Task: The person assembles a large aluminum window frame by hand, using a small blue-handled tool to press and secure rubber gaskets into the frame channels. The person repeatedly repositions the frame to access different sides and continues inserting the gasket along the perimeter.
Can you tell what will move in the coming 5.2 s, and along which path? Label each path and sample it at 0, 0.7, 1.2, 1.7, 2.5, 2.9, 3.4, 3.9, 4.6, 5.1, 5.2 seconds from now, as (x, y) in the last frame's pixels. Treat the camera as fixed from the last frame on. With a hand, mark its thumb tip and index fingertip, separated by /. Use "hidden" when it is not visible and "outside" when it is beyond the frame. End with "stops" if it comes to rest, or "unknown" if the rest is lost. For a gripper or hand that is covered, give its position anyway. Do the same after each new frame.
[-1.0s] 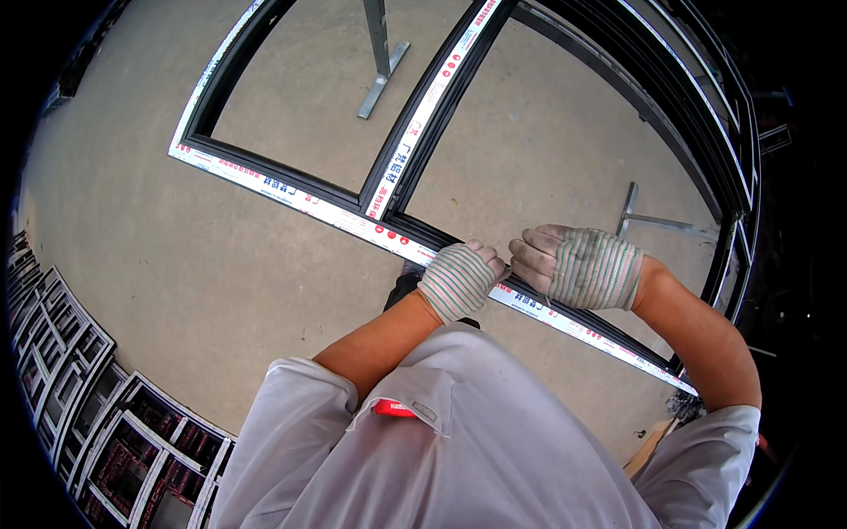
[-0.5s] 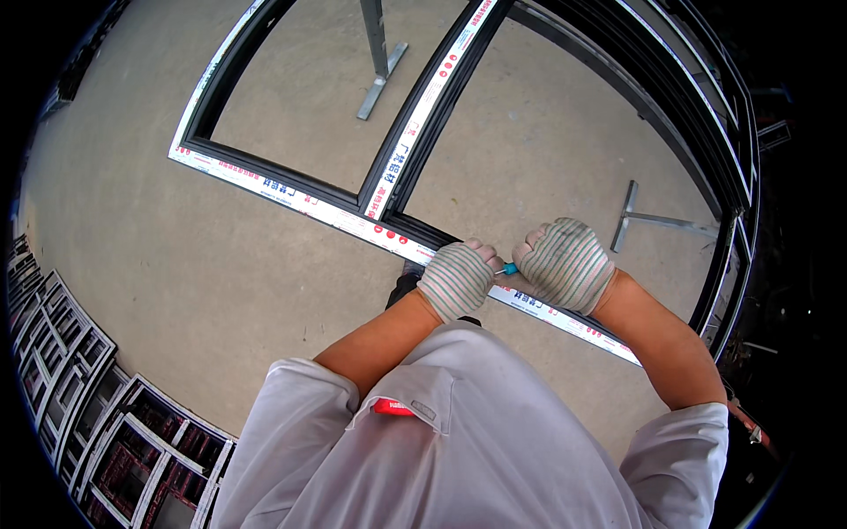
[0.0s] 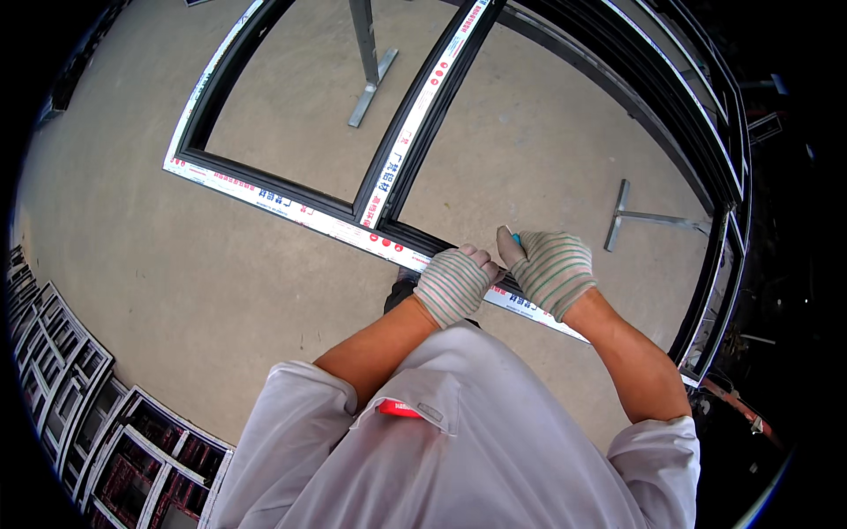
small blue-handled screwdriver: (516, 241) (513, 253) hidden hidden (513, 283) (500, 276) (486, 278) (513, 199) (595, 410) (614, 413) (619, 411)
left hand: (492, 282)/(492, 274) (486, 282)/(489, 275) (491, 282)/(491, 271) (486, 286)/(485, 276) (484, 282)/(482, 274) (478, 283)/(486, 264) (470, 277)/(476, 270) (478, 260)/(475, 261) (507, 263)/(512, 246) (572, 307)/(573, 291) (572, 309)/(571, 292)
right hand: (503, 236)/(522, 267) (503, 259)/(522, 255) (514, 272)/(489, 256) (506, 279)/(519, 265) (508, 268)/(526, 269) (501, 270)/(516, 274) (496, 268)/(505, 263) (517, 210)/(538, 204) (603, 410)/(585, 416) (623, 412)/(606, 418) (628, 409)/(612, 415)

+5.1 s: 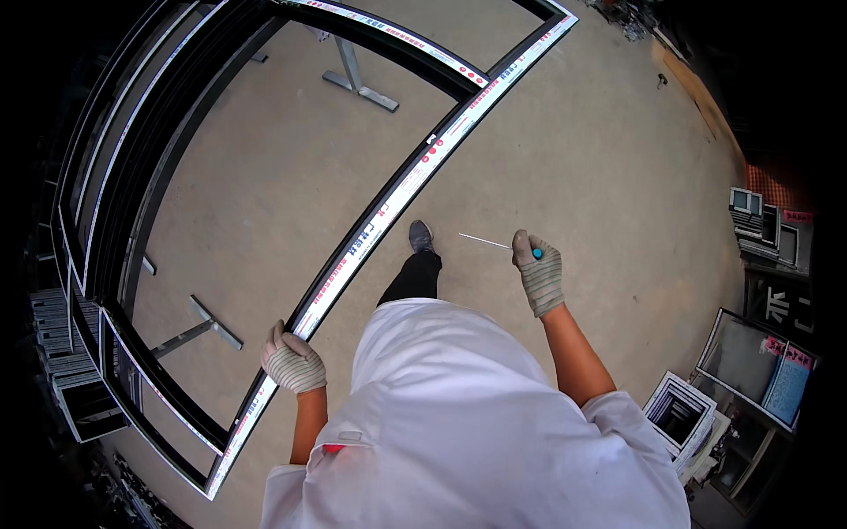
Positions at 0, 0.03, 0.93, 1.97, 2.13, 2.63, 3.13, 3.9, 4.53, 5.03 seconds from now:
small blue-handled screwdriver: (510, 246) (510, 236) (458, 92) (428, 101) (426, 104) (423, 117) (418, 121) (411, 129) (408, 127) (394, 135)
left hand: (287, 334)/(279, 322) (287, 336)/(280, 324) (328, 287)/(305, 289) (469, 161)/(437, 140) (469, 158)/(439, 140) (471, 157)/(438, 141) (471, 160)/(440, 141) (471, 163)/(440, 146) (441, 152)/(427, 145) (430, 152)/(425, 142)
right hand: (515, 231)/(516, 260) (513, 220)/(515, 249) (449, 83)/(456, 86) (429, 100)/(424, 97) (427, 103)/(422, 99) (425, 111)/(412, 105) (420, 114)/(411, 116) (426, 122)/(429, 110) (422, 123)/(432, 109) (407, 129)/(409, 126)

